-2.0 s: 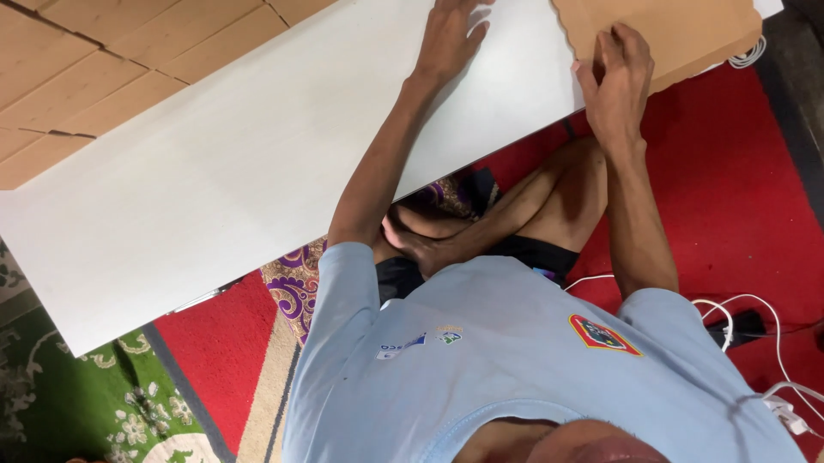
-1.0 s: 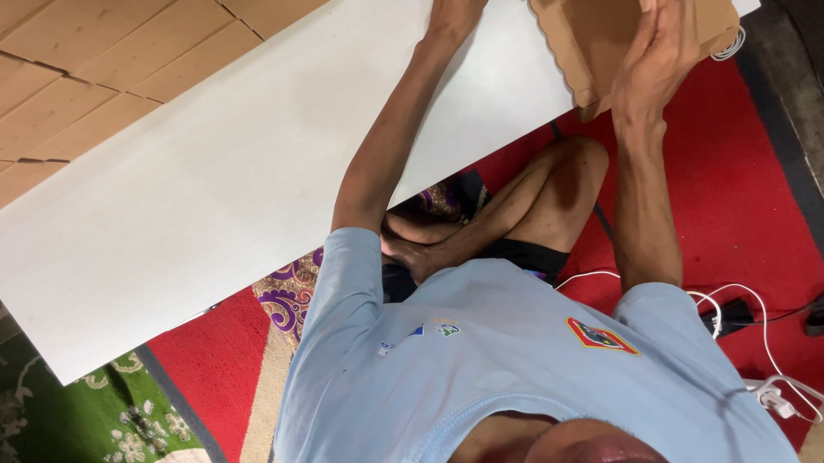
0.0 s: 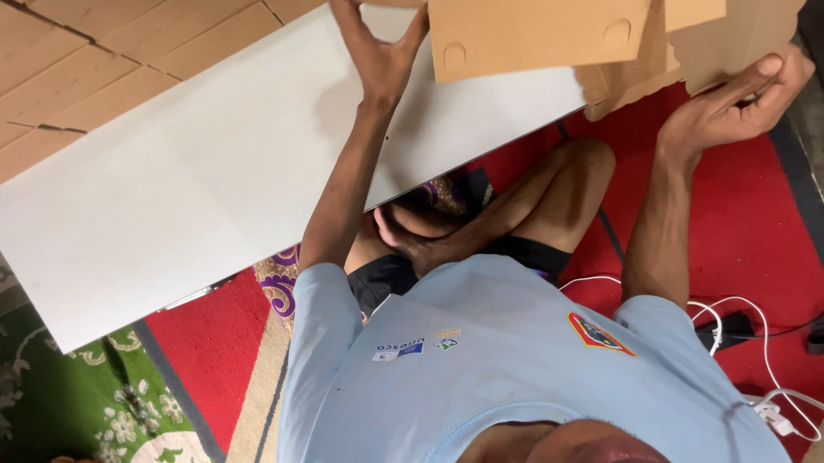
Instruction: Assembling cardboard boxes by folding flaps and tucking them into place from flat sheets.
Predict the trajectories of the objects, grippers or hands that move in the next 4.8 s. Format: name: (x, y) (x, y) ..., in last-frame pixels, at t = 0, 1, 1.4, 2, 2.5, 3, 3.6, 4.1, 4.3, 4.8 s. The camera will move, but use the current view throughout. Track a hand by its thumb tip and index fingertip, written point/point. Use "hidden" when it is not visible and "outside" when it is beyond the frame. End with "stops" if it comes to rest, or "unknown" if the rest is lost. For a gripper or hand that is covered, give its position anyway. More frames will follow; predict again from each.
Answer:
flat brown cardboard box blank: (605, 26) (345, 122) (329, 116) (335, 120) (351, 108) (361, 108) (381, 99) (384, 98) (387, 98) (380, 99)
left hand: (428, 22)/outside (184, 143)/(55, 179) (174, 166)/(105, 164) (299, 154)/(255, 131) (324, 245)/(294, 171) (251, 223)/(238, 204) (262, 193)/(245, 190) (273, 216)/(264, 206) (267, 219)/(268, 210) (263, 219)/(260, 208)
right hand: (767, 67)/(760, 41) outside unknown

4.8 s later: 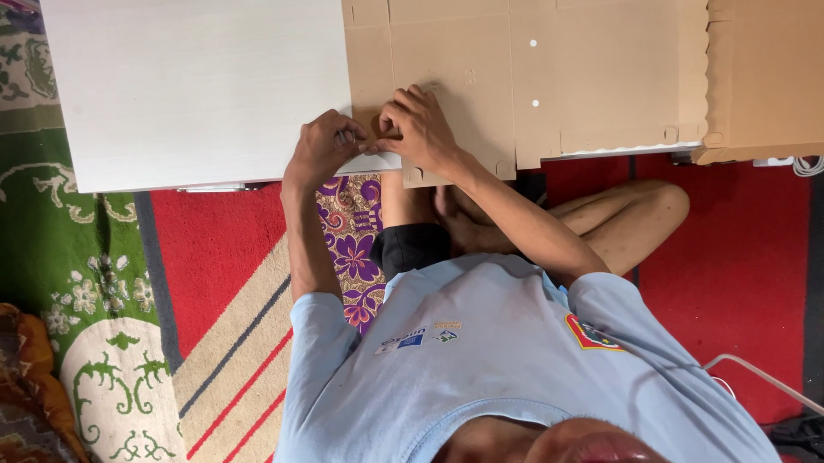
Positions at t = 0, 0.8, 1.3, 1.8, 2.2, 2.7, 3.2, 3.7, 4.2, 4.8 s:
flat brown cardboard box blank: (525, 75) (512, 83) (509, 82) stops
left hand: (360, 150)/(362, 139) (341, 160)/(348, 141) (345, 156)/(349, 146) (371, 152)/(351, 144) (336, 154)/(300, 143) (383, 142)/(321, 117) (339, 150)/(284, 122) (355, 148)/(280, 126) (381, 143)/(320, 115) (370, 140)/(308, 115)
right hand: (368, 147)/(388, 129) (360, 148)/(359, 124) (384, 152)/(391, 136) (377, 152)/(371, 127) (376, 156)/(367, 84) stops

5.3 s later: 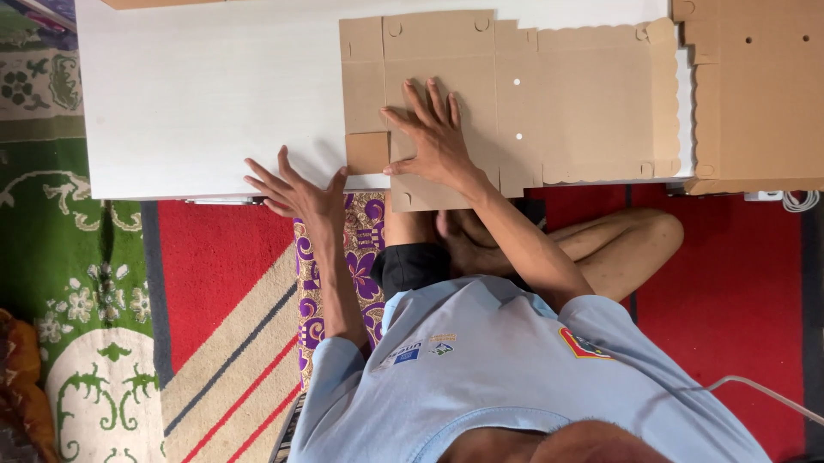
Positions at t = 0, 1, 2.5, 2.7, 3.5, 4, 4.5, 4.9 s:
left hand: (348, 173)/(287, 148) (361, 166)/(309, 145) (339, 175)/(297, 149) (386, 166)/(338, 139) (388, 163)/(338, 135) (344, 169)/(293, 147) (359, 167)/(290, 149) (391, 164)/(328, 141)

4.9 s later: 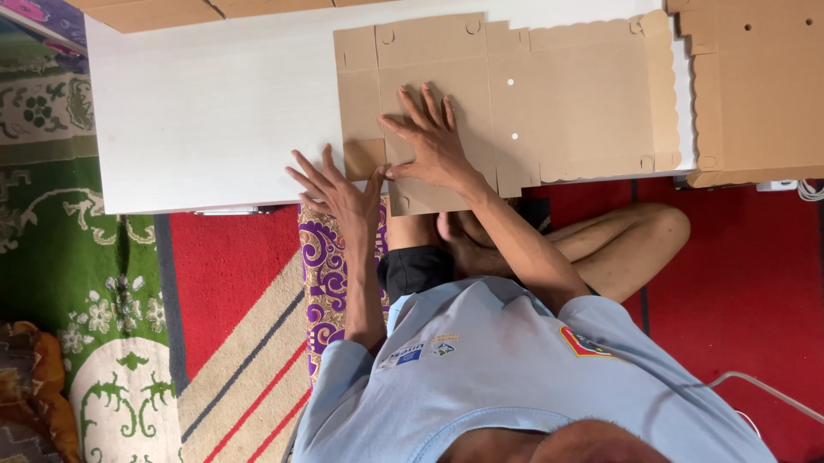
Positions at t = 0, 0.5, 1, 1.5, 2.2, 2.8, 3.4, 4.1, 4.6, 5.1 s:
left hand: (388, 169)/(325, 148) (340, 176)/(279, 160) (383, 165)/(324, 147) (370, 177)/(327, 148) (338, 178)/(286, 151) (366, 170)/(316, 144) (405, 170)/(336, 141) (354, 176)/(302, 145) (373, 176)/(300, 141) (391, 171)/(329, 133)
right hand: (385, 179)/(380, 116) (386, 179)/(380, 115) (385, 178)/(380, 115) (387, 176)/(378, 116) (383, 178)/(381, 114) (381, 154)/(384, 112) (377, 150)/(390, 94) stops

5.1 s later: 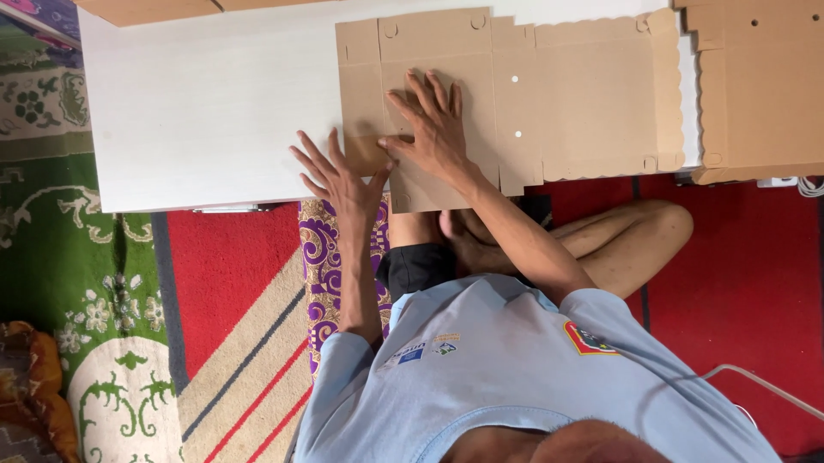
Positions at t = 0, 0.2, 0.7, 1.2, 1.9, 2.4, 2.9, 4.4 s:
left hand: (392, 169)/(330, 130) (391, 172)/(322, 135) (354, 176)/(291, 143) (332, 173)/(288, 148) (380, 169)/(328, 143) (341, 170)/(275, 152) (375, 167)/(325, 141) (334, 173)/(271, 156)
right hand: (379, 145)/(389, 93) (378, 144)/(388, 92) (373, 143)/(372, 119) (368, 171)/(372, 143) (383, 176)/(372, 145) (380, 174)/(374, 138) stops

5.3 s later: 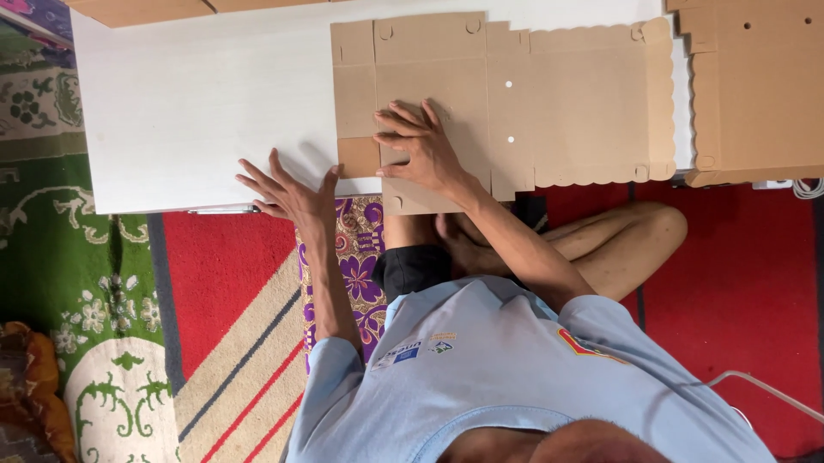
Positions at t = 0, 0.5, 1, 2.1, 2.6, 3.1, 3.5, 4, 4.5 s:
left hand: (334, 167)/(275, 151) (368, 165)/(320, 140) (362, 167)/(311, 140) (348, 171)/(306, 138) (340, 173)/(340, 160) (337, 174)/(339, 160) (335, 172)/(337, 160) (371, 166)/(341, 160) (358, 163)/(317, 149)
right hand: (375, 176)/(376, 139) (376, 175)/(376, 139) (375, 175)/(376, 139) (374, 176)/(374, 139) (372, 172)/(369, 145) (346, 175)/(361, 157) (374, 174)/(384, 155) stops

